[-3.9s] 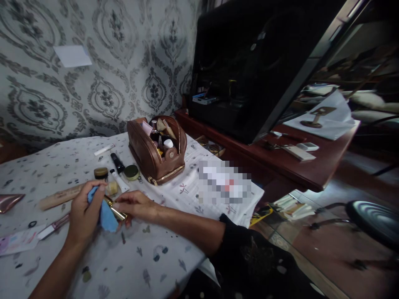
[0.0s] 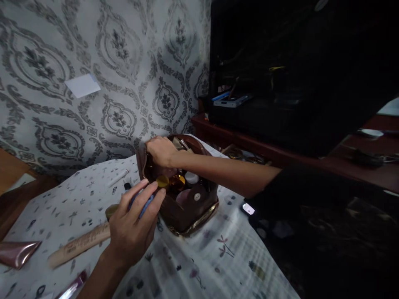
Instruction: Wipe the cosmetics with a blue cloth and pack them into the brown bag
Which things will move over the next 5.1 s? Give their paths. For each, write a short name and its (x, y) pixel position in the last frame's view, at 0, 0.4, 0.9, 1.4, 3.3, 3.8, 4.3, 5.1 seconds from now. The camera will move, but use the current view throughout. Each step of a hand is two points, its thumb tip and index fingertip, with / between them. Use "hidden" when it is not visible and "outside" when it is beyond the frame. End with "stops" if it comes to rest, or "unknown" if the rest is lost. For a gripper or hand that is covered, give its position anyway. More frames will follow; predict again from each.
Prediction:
blue cloth: (143, 203) (145, 204) (159, 225) (159, 240) hidden outside (73, 291) outside
pink lip gloss tube: (73, 287) (73, 287) (73, 287) (73, 287) (73, 287) (79, 274) (86, 278) (125, 280)
right hand: (155, 155)/(151, 154) (155, 156)/(151, 155) (153, 155)/(152, 156) (162, 173)/(152, 165) (131, 268)/(123, 263) (134, 265)/(124, 264) (127, 273)/(120, 269) outside

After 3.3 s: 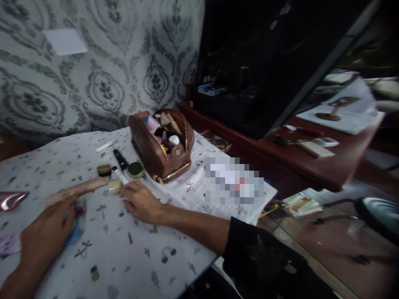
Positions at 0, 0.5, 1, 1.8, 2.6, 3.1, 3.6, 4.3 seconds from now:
blue cloth: hidden (68, 238) (77, 216) (99, 227) (102, 236) (108, 212) (151, 163) (148, 164)
pink lip gloss tube: (79, 213) (69, 215) (76, 216) (119, 210) (112, 220) (129, 200) (168, 166) (183, 129)
right hand: (125, 201)/(118, 199) (128, 198)/(119, 199) (123, 201)/(117, 200) (113, 222)/(110, 215) (115, 219)/(111, 210) (127, 207)/(120, 199) (166, 170)/(162, 164) (190, 135)/(190, 132)

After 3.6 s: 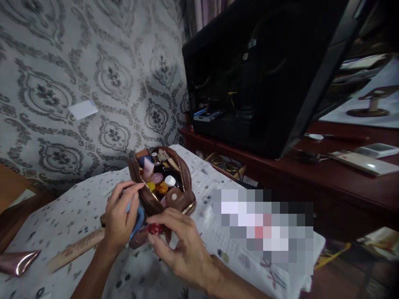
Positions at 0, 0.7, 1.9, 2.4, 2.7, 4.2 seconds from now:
blue cloth: (137, 220) (138, 219) (135, 217) (127, 199) (137, 221) (103, 261)
pink lip gloss tube: (146, 233) (169, 177) (167, 162) hidden hidden (171, 166)
left hand: (134, 194)/(143, 185) (134, 200)/(145, 186) (134, 200)/(146, 186) (135, 201)/(145, 186) (136, 201)/(145, 185) (114, 255)/(114, 245)
right hand: (148, 235)/(143, 226) (175, 183)/(176, 178) (172, 166)/(170, 167) (139, 235)/(125, 231) (133, 262)/(126, 258) (116, 260)/(112, 247)

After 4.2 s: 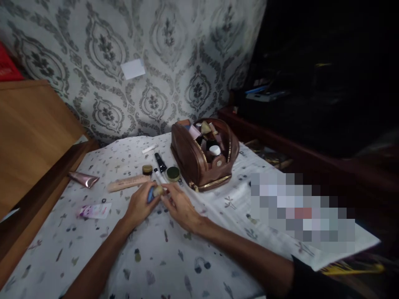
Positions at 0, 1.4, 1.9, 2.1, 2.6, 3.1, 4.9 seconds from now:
blue cloth: (151, 194) (186, 192) (189, 198) (191, 201) (181, 204) (152, 200) (221, 193)
small bottle with pale yellow cap: (158, 191) hidden hidden (191, 197) (188, 192) (187, 194) hidden
left hand: (160, 193)/(158, 187) (185, 177)/(186, 194) unknown

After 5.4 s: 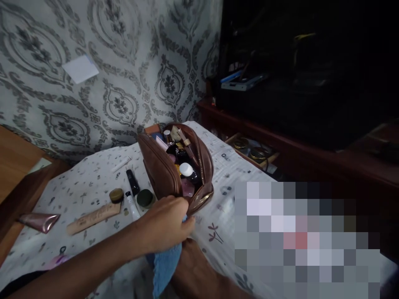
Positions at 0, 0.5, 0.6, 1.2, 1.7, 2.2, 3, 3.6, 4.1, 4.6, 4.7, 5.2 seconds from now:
blue cloth: (165, 264) (164, 272) (157, 274) hidden hidden hidden hidden hidden hidden hidden hidden hidden
small bottle with pale yellow cap: hidden hidden hidden hidden (160, 239) (177, 178) (170, 174) hidden hidden hidden hidden hidden
left hand: (189, 214)/(181, 222) (190, 215)/(181, 219) (182, 211)/(177, 206) (166, 206)/(171, 186) (160, 203)/(169, 186) (158, 204)/(169, 187) stops
right hand: (161, 254)/(151, 256) (160, 254)/(150, 259) (161, 252)/(148, 247) (157, 250)/(154, 250) (163, 250)/(161, 240) (179, 185)/(178, 174) (171, 177)/(168, 168) (169, 176)/(165, 172) (169, 180)/(162, 177) (164, 180)/(160, 179) (162, 178)/(159, 178) (162, 176)/(162, 179)

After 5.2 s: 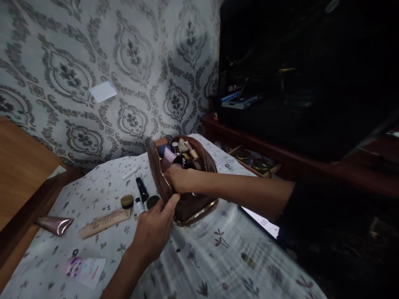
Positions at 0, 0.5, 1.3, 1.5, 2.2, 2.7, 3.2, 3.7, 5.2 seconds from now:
blue cloth: hidden hidden hidden hidden hidden (138, 233) (142, 215) (151, 234) (153, 257)
round dark green jar: (153, 202) (153, 202) (153, 202) (153, 202) (153, 202) (153, 202) (148, 211) (159, 237) (151, 233)
left hand: (170, 210)/(178, 194) (169, 209)/(179, 194) (172, 210)/(179, 195) (172, 210)/(179, 194) (149, 230)/(152, 219) (140, 205)/(141, 198) (150, 211)/(149, 199) (157, 225)/(156, 230) (150, 242)/(145, 222)
right hand: (170, 183)/(170, 187) (172, 187)/(173, 190) (184, 190)/(193, 192) (186, 192)/(195, 195) (176, 188)/(170, 189) (157, 241)/(151, 243) (160, 239)/(154, 214) (155, 251)/(151, 231) (154, 238)/(148, 225)

